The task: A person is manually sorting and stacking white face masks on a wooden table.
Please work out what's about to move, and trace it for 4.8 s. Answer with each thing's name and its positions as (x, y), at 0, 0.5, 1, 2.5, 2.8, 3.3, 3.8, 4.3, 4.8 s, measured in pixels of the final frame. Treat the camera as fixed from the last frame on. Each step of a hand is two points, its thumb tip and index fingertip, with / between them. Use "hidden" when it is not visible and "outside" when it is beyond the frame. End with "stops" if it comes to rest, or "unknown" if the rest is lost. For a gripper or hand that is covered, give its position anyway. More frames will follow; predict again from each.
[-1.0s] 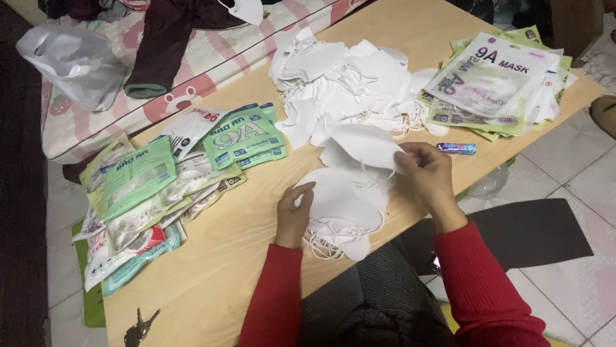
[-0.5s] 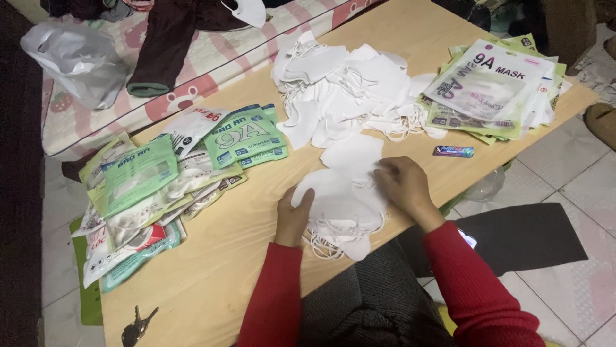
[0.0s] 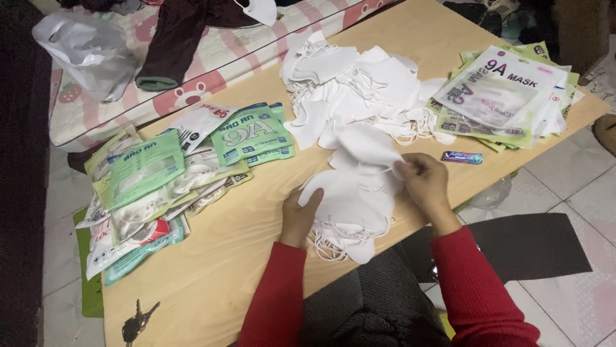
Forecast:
white face mask: (369, 146) (339, 189) (339, 189) hidden hidden hidden hidden hidden hidden
white face mask: hidden hidden hidden (363, 164) (339, 193) (339, 193) (339, 193) hidden hidden
white face mask: hidden hidden hidden hidden (355, 155) (357, 156) (386, 149) (352, 177) (341, 186)
left hand: (328, 190)/(322, 185) (323, 191)/(320, 187) (321, 193)/(312, 182) (315, 187)/(317, 184) (315, 190)/(317, 187) (314, 192)/(316, 188) (315, 189)/(317, 187) (310, 186)/(317, 182) (309, 182)/(316, 180)
right hand: (398, 164)/(401, 159) (377, 184)/(377, 177) (388, 171)/(393, 161) (388, 149)/(392, 155) (359, 162)/(361, 160) (371, 162)/(381, 145) (414, 139)/(417, 134) (378, 162)/(381, 150) (403, 153)/(403, 151)

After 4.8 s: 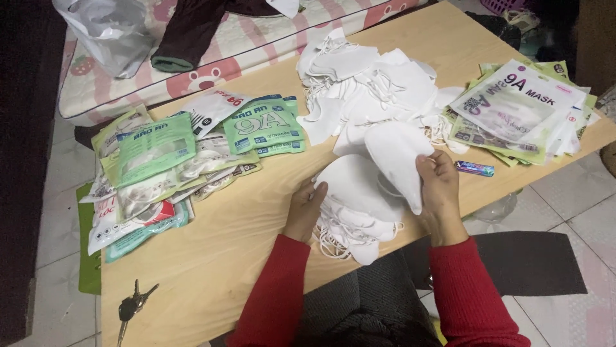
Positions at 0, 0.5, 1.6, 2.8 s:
white face mask: (398, 159) (359, 188) hidden hidden
stack of white face masks: (356, 214) (356, 214) (356, 214) (439, 149)
left hand: (325, 178)/(332, 177) (333, 185)/(333, 178) stops
right hand: (421, 158)/(421, 156) (394, 160)/(399, 154) (419, 143)/(425, 139) (376, 173)/(402, 147)

